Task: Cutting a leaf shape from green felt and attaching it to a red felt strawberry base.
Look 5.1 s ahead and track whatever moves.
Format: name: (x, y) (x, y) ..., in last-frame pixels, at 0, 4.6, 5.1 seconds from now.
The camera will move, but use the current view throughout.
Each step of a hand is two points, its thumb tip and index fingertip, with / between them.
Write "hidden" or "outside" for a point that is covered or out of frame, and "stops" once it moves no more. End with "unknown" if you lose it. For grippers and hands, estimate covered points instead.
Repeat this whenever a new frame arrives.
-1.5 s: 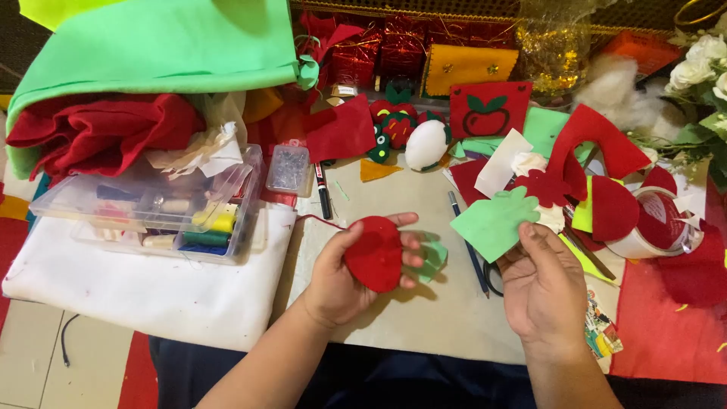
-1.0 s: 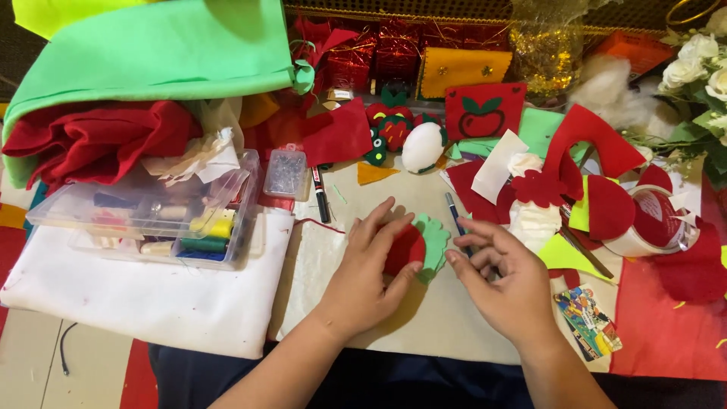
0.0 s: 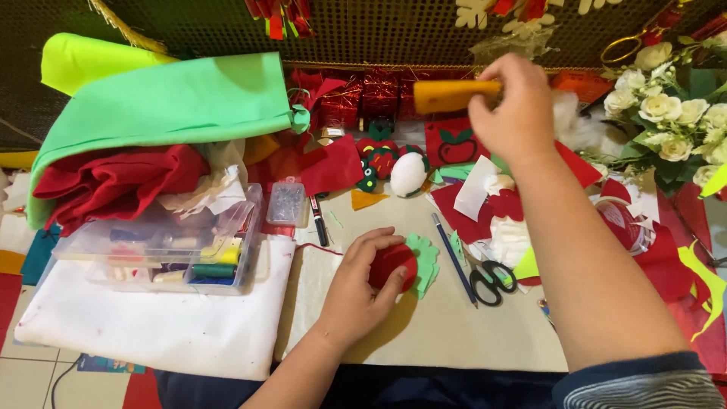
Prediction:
right hand: (474, 97)/(481, 83) (489, 289)/(495, 274) (485, 287)/(487, 270)

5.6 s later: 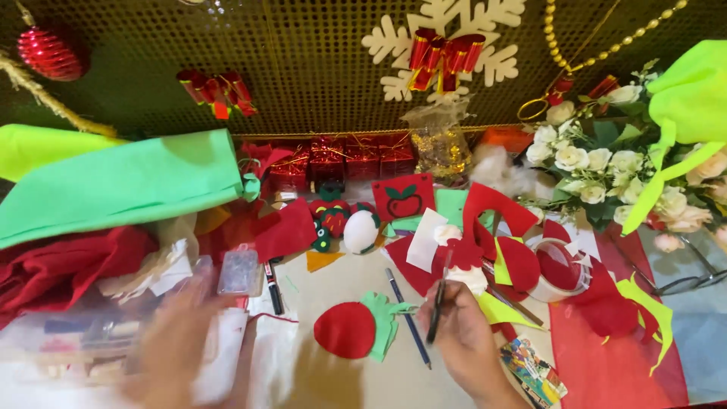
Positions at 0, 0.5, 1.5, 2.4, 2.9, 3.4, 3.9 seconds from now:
scalloped light green felt piece: (381, 324) (381, 324) (381, 324) (401, 363) (439, 333) (394, 351) (366, 337)
red felt strawberry base: (345, 329) (348, 333) (314, 307) (315, 311) (318, 303) (337, 312) (337, 312)
black-handled scissors: (437, 304) (440, 324) (461, 313) (458, 306) (458, 306) (458, 306) (457, 312)
left hand: (325, 396)/(291, 343) (350, 338)/(329, 320) (341, 327)/(318, 294) (385, 365)/(381, 325) (326, 318)/(322, 316) (383, 361)/(364, 338) (356, 354)/(360, 312)
right hand: (419, 314)/(428, 294) (420, 341)/(434, 298) (431, 331)/(457, 297) (401, 373)/(402, 361) (445, 338)/(453, 326) (417, 370)/(435, 321) (468, 338)/(476, 299)

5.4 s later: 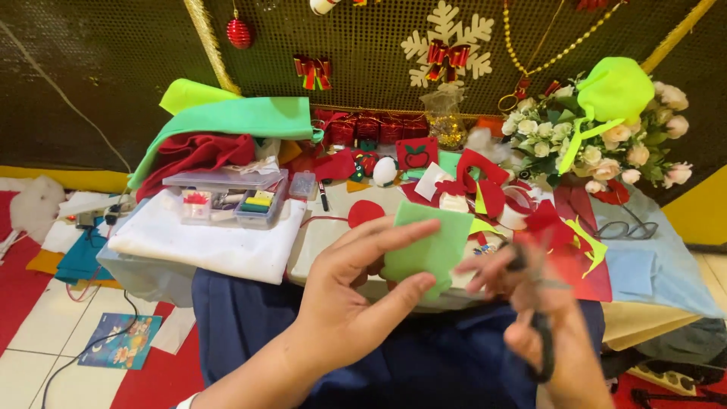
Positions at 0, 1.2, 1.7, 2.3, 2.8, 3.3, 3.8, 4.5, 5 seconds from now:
scalloped light green felt piece: (429, 247) (458, 294) (456, 294) (450, 307) (447, 320) (449, 335) (454, 343) (442, 339) (443, 342)
black-handled scissors: (534, 301) (492, 350) (490, 351) (491, 361) (506, 373) (514, 386) (510, 388) (489, 386) (481, 377)
left hand: (429, 276)/(433, 224) (460, 327)/(451, 277) (456, 324)/(448, 277) (450, 340)/(450, 284) (442, 356)/(452, 296) (439, 372)/(457, 307) (455, 377)/(456, 301) (455, 337)/(415, 282) (454, 334)/(406, 291)
right hand: (511, 333)/(513, 233) (475, 382)/(456, 376) (470, 373)/(455, 380) (478, 402)/(479, 397) outside/(528, 406) outside/(549, 407) outside outside/(460, 401) outside/(452, 392)

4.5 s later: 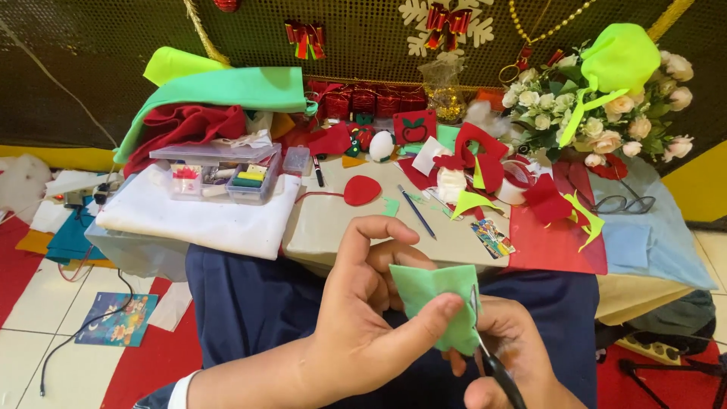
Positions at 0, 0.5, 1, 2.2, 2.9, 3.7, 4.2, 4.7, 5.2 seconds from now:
scalloped light green felt piece: (438, 303) (440, 307) (438, 311) (442, 310) (433, 312) (418, 310) (420, 310) (414, 312) (410, 310)
black-handled scissors: (485, 350) (477, 343) (469, 342) (479, 333) (478, 335) (463, 340) (464, 334) (467, 338) (472, 343)
left hand: (452, 301)/(412, 247) (450, 299)/(401, 256) (446, 295)/(400, 259) (452, 298)/(420, 259) (440, 292)/(414, 241) (436, 290)/(407, 238) (439, 290)/(405, 242) (436, 298)/(400, 242) (429, 309)/(403, 235)
right hand: (483, 394)/(455, 367) (466, 387)/(447, 358) (447, 387)/(440, 356) (450, 372)/(449, 356) (458, 377)/(452, 360) (445, 384)/(445, 357) (449, 378)/(451, 361) (455, 384)/(466, 367) (464, 396)/(495, 373)

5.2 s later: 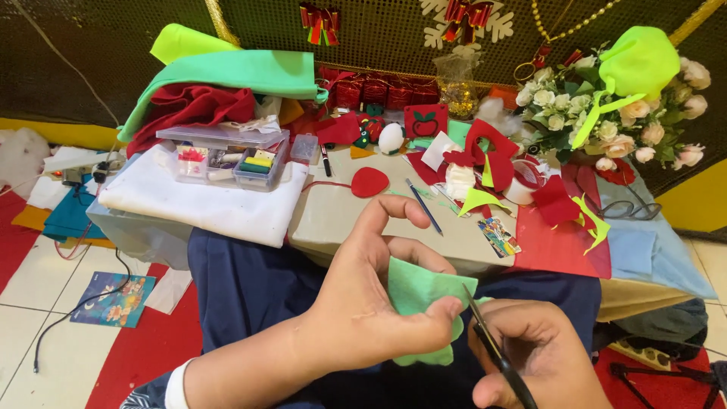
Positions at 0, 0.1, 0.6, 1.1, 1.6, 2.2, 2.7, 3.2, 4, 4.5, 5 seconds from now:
scalloped light green felt piece: (429, 307) (428, 307) (434, 306) (428, 307) (427, 319) (453, 298) (461, 311) (463, 319) (453, 317) (445, 320) (442, 328)
black-handled scissors: (488, 342) (490, 344) (493, 344) (496, 348) (512, 358) (510, 335) (509, 340) (501, 333) (492, 330) (493, 332) (500, 338)
left hand: (450, 306)/(425, 230) (450, 311)/(425, 233) (460, 312)/(433, 230) (453, 318)/(432, 237) (447, 342)/(446, 256) (472, 293)/(432, 223) (478, 297)/(440, 233) (477, 292)/(432, 241) (469, 290)/(425, 241) (467, 297)/(430, 235) (468, 305)/(445, 241)
right hand: (482, 395)/(509, 373) (479, 396)/(513, 376) (488, 393)/(510, 376) (492, 397)/(521, 375) (511, 394)/(554, 366) (514, 383)/(511, 366) (523, 388)/(483, 367) (488, 381)/(465, 349) (485, 374)/(456, 352) (484, 379)/(498, 367) (509, 388)/(518, 371)

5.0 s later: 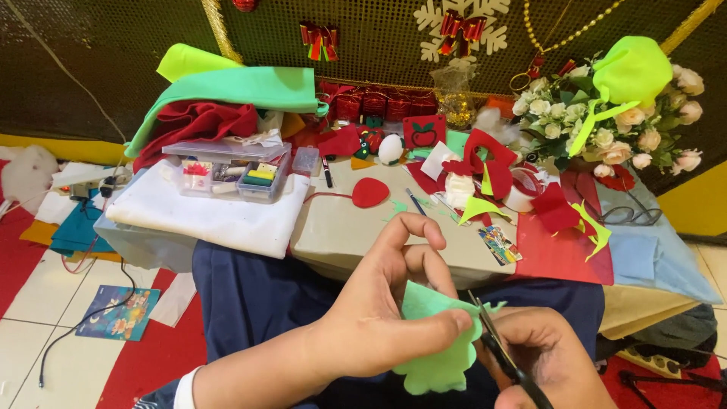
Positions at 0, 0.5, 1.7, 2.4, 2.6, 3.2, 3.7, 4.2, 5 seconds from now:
scalloped light green felt piece: (438, 337) (436, 340) (433, 341) (435, 242) (426, 220) (433, 228) (430, 234) (426, 241) (432, 266)
black-handled scissors: (496, 347) (492, 344) (515, 358) (484, 237) (454, 226) (469, 225) (471, 247) (498, 275) (479, 319)
left hand: (463, 314)/(440, 251) (461, 316)/(441, 257) (464, 331)/(448, 267) (446, 228)/(428, 190) (428, 206)/(409, 175) (412, 221)/(410, 180) (424, 263)/(426, 240) (427, 264)/(433, 217) (446, 283)/(451, 230)
right hand: (504, 396)/(516, 380) (494, 400)/(503, 377) (498, 396)/(558, 364) (470, 253)/(500, 269) (444, 240)/(454, 229) (433, 237)/(455, 210) (424, 253)/(467, 233) (450, 295)/(479, 251) (464, 344)/(451, 330)

